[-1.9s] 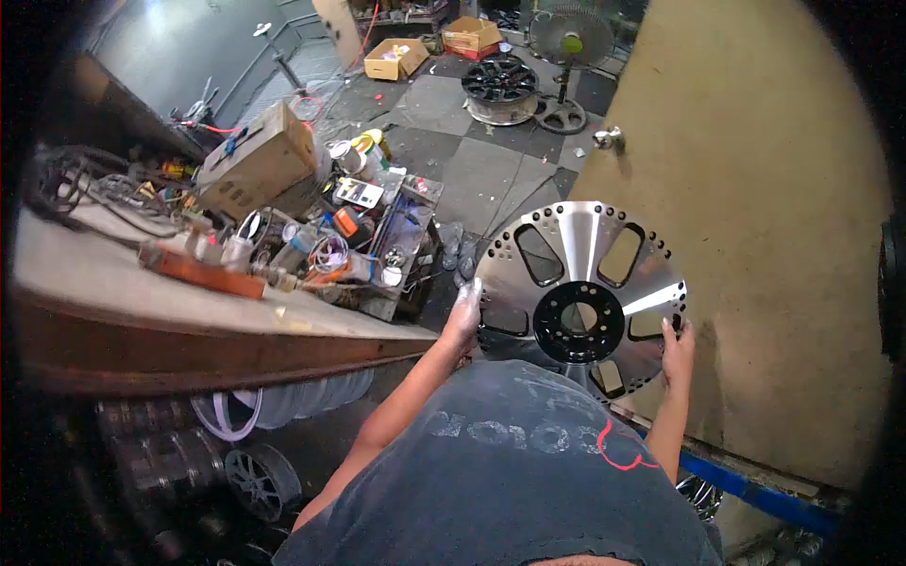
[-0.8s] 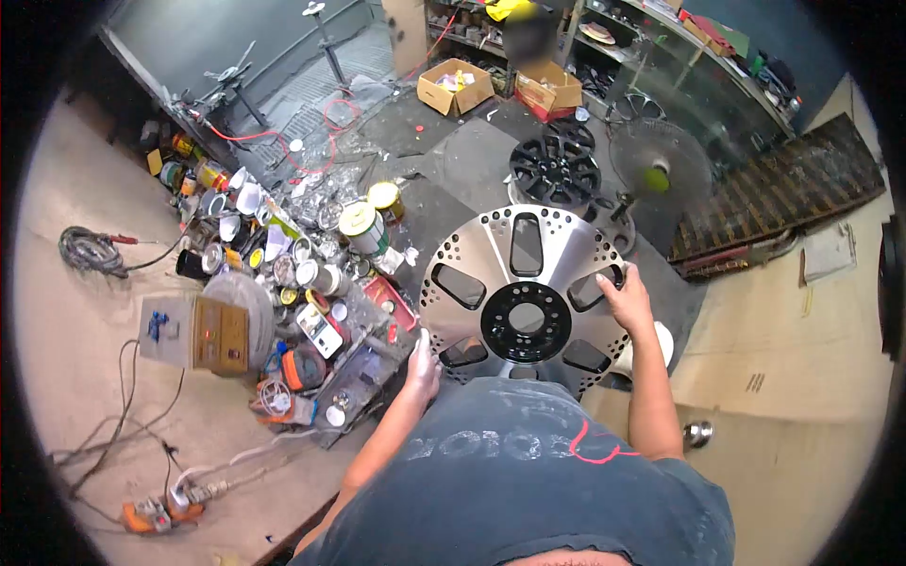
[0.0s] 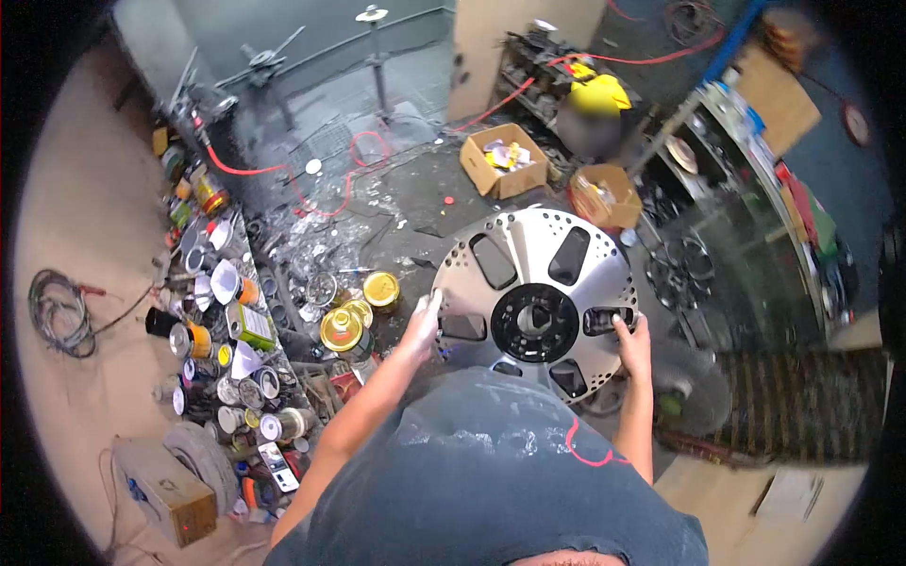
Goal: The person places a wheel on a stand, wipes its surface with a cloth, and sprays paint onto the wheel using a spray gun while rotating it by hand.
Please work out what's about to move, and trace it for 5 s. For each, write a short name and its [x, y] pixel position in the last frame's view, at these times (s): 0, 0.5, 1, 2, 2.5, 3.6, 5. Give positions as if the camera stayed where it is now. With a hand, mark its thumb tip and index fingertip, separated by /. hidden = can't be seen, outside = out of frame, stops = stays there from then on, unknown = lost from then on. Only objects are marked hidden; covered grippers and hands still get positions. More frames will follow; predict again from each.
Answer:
silver and black wheel: [534, 317] [486, 187] [438, 99] [394, 29] outside [374, 10] [373, 11]
left hand: [437, 292]/[444, 294] [409, 208]/[414, 219] [373, 117]/[380, 128] [354, 54]/[363, 60] outside/[335, 4] [327, 22]/[337, 27] [325, 21]/[337, 24]
right hand: [617, 318]/[627, 312] [541, 148]/[549, 147] [483, 67]/[495, 67] [412, 1]/[420, 2] outside [419, 2]/[416, 4] [417, 4]/[416, 6]

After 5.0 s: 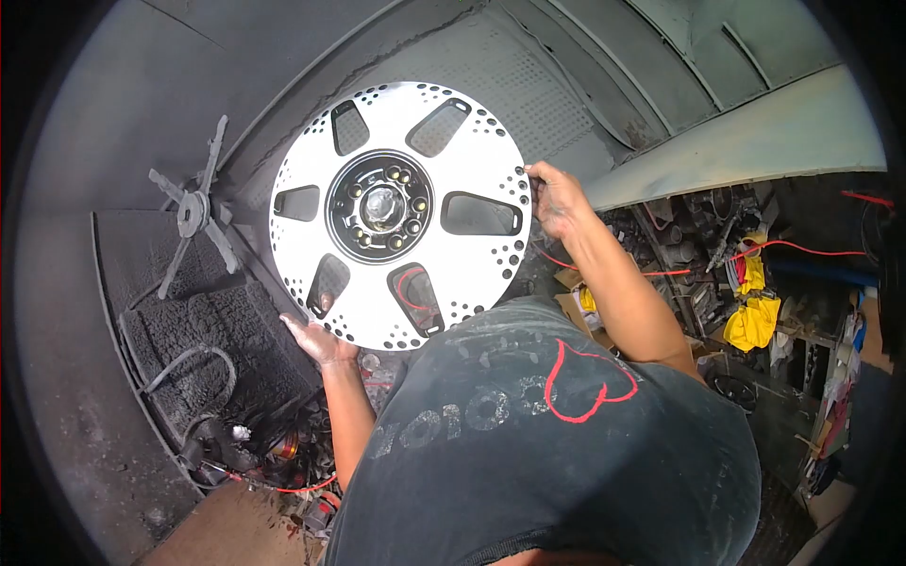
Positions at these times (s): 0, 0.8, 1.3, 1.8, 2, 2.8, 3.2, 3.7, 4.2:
large yellow cloth: [752, 323] [752, 323] [752, 323] [752, 323] [752, 323] [752, 323] [760, 325] [759, 332] [722, 409]
left hand: [281, 315]/[308, 283] [276, 315]/[305, 283] [276, 314]/[306, 281] [278, 312]/[303, 278] [277, 311]/[303, 278] [394, 334]/[404, 330] [496, 370]/[484, 367] [578, 371]/[567, 355] [717, 422]/[738, 381]
right hand: [526, 167]/[523, 170] [526, 169]/[520, 173] [528, 168]/[520, 174] [528, 171]/[521, 174] [527, 171]/[522, 178] [592, 321]/[593, 326] [741, 338]/[740, 341] [780, 352]/[784, 354] [742, 396]/[733, 384]

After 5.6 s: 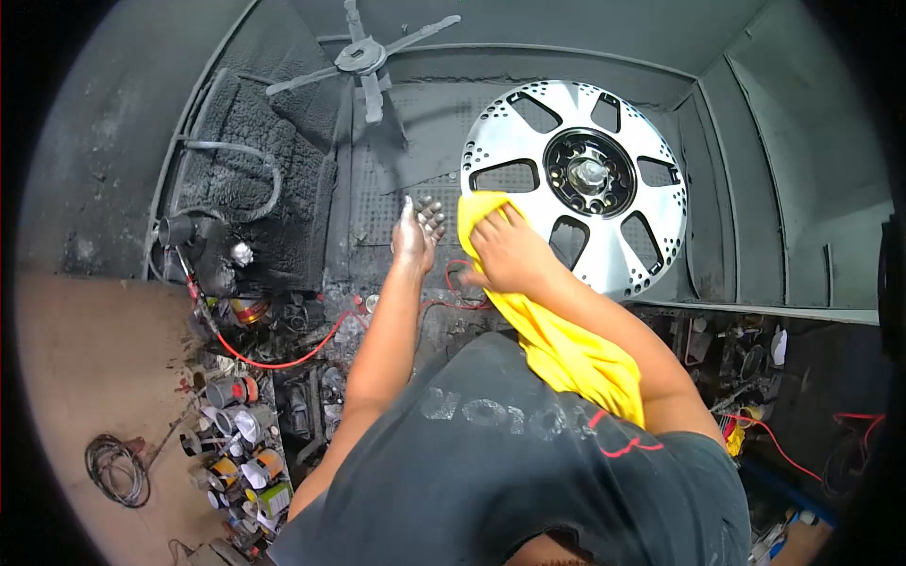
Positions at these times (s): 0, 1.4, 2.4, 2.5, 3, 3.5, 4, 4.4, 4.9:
large yellow cloth: [555, 333] [612, 351] [591, 332] [565, 316] [543, 304] [594, 331] [613, 333] [610, 329] [563, 320]
left hand: [407, 198]/[427, 199] [432, 194]/[489, 188] [431, 209]/[486, 200] [435, 207]/[488, 203] [437, 231]/[498, 221] [443, 236]/[509, 234] [482, 257]/[536, 260] [441, 221]/[487, 214] [440, 251]/[505, 241]
right hand: [465, 277]/[479, 231] [573, 291]/[566, 285] [502, 290]/[498, 254] [471, 256]/[470, 217] [456, 227]/[463, 195] [503, 290]/[497, 245] [536, 275]/[560, 221] [531, 268]/[553, 212] [484, 256]/[487, 213]

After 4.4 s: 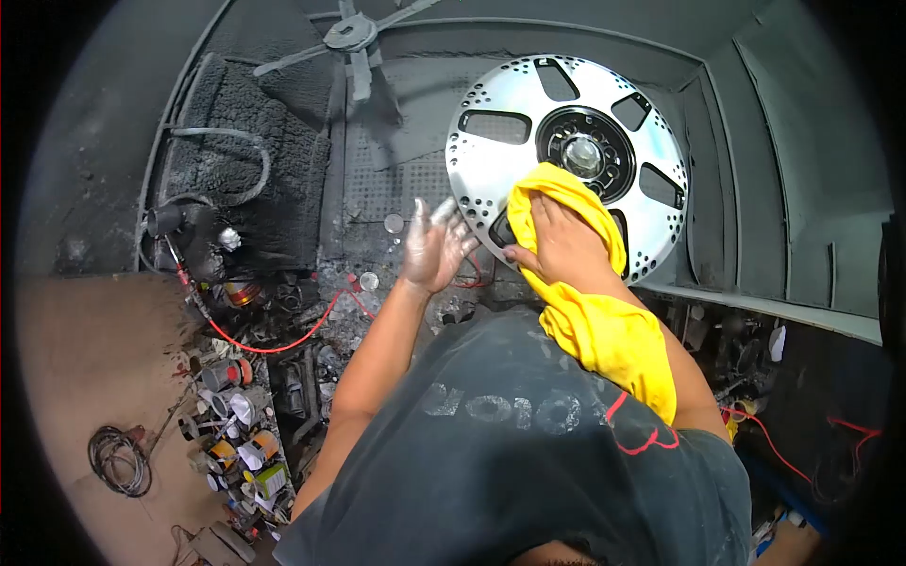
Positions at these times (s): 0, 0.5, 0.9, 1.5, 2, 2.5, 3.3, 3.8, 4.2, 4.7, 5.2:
large yellow cloth: [595, 318] [544, 307] [559, 312] [530, 276] [550, 301] [518, 285] [520, 285] [563, 303] [552, 299] [540, 299] [550, 307]
left hand: [415, 200]/[467, 192] [417, 231]/[487, 220] [478, 254]/[517, 245] [402, 183]/[458, 183] [416, 232]/[490, 225] [475, 267]/[489, 236] [485, 290]/[503, 271] [464, 228]/[470, 176] [513, 306]/[511, 246] [473, 262]/[474, 214] [492, 309]/[507, 286]
right hand: [512, 250]/[537, 190] [461, 237]/[466, 191] [476, 249]/[468, 212] [465, 164]/[479, 126] [467, 246]/[456, 211] [449, 188]/[450, 156] [448, 192]/[447, 166] [500, 208]/[514, 166] [469, 223]/[459, 188] [464, 212]/[460, 180] [468, 221]/[460, 190]

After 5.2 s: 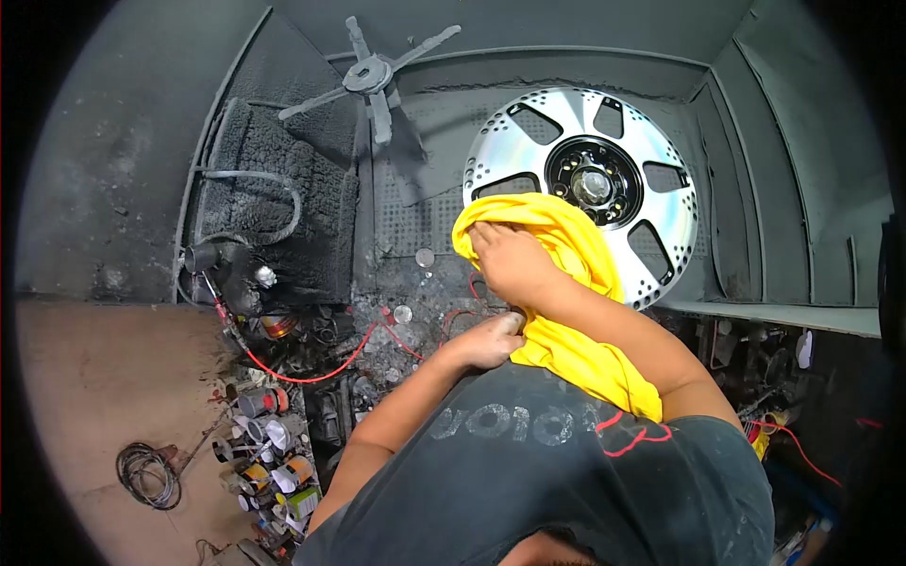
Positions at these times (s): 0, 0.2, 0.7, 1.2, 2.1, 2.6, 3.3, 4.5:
large yellow cloth: [566, 337] [559, 332] [585, 304] [645, 444] [735, 489] stops
metal spray gun with cup and red hose: [208, 279] [208, 279] [208, 279] [208, 279] [208, 279] [215, 272] [239, 246] [724, 343]
left hand: [514, 340]/[529, 318] [531, 337]/[550, 320] [546, 353]/[559, 333] [551, 350]/[553, 342] [481, 415]/[481, 398] [233, 346]/[225, 348] [235, 328]/[236, 324] [589, 455]/[599, 428]
right hand: [487, 260]/[478, 230] [479, 240]/[472, 210] [560, 317]/[550, 297] [672, 457]/[662, 444] [632, 444]/[635, 433] [593, 415]/[589, 415] [492, 424]/[507, 409] [702, 367]/[697, 362]

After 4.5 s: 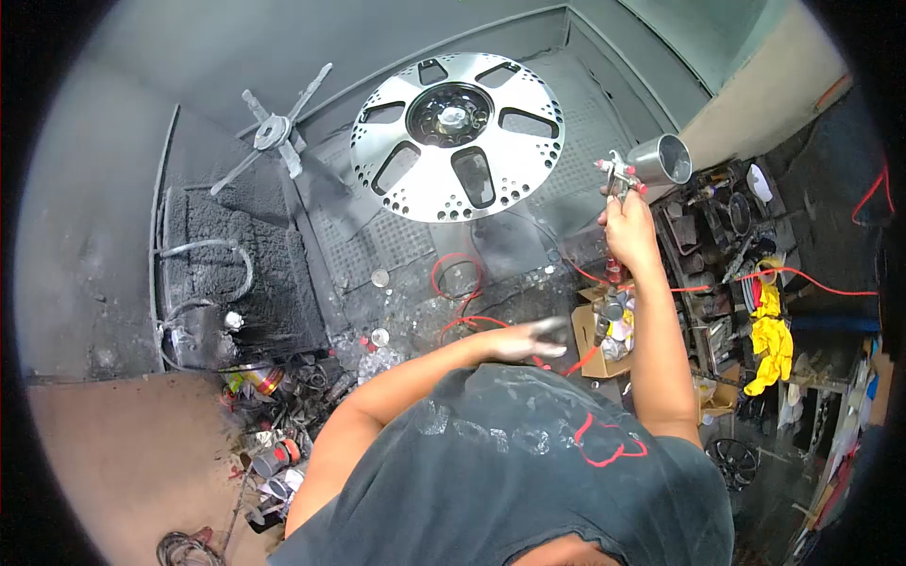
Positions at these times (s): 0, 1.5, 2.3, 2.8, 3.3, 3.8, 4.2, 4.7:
silver and black wheel: [452, 125] [430, 114] [439, 108] [450, 113] [444, 117] [453, 122] [452, 117] [455, 125]
metal spray gun with cup and red hose: [628, 173] [333, 88] [534, 156] [587, 126] [643, 150] [597, 125] [624, 140] [621, 151]
left hand: [562, 345]/[565, 322] [351, 143]/[365, 130] [442, 246]/[479, 244] [471, 241]/[486, 228] [435, 249]/[452, 227] [411, 232]/[416, 208] [412, 239]/[416, 213] [391, 228]/[398, 201]
right hand: [614, 198]/[611, 201] [378, 140]/[375, 138] [559, 239]/[553, 248] [579, 183]/[581, 202] [630, 191]/[637, 199] [589, 178]/[595, 209] [614, 174]/[620, 186] [607, 193]/[612, 195]

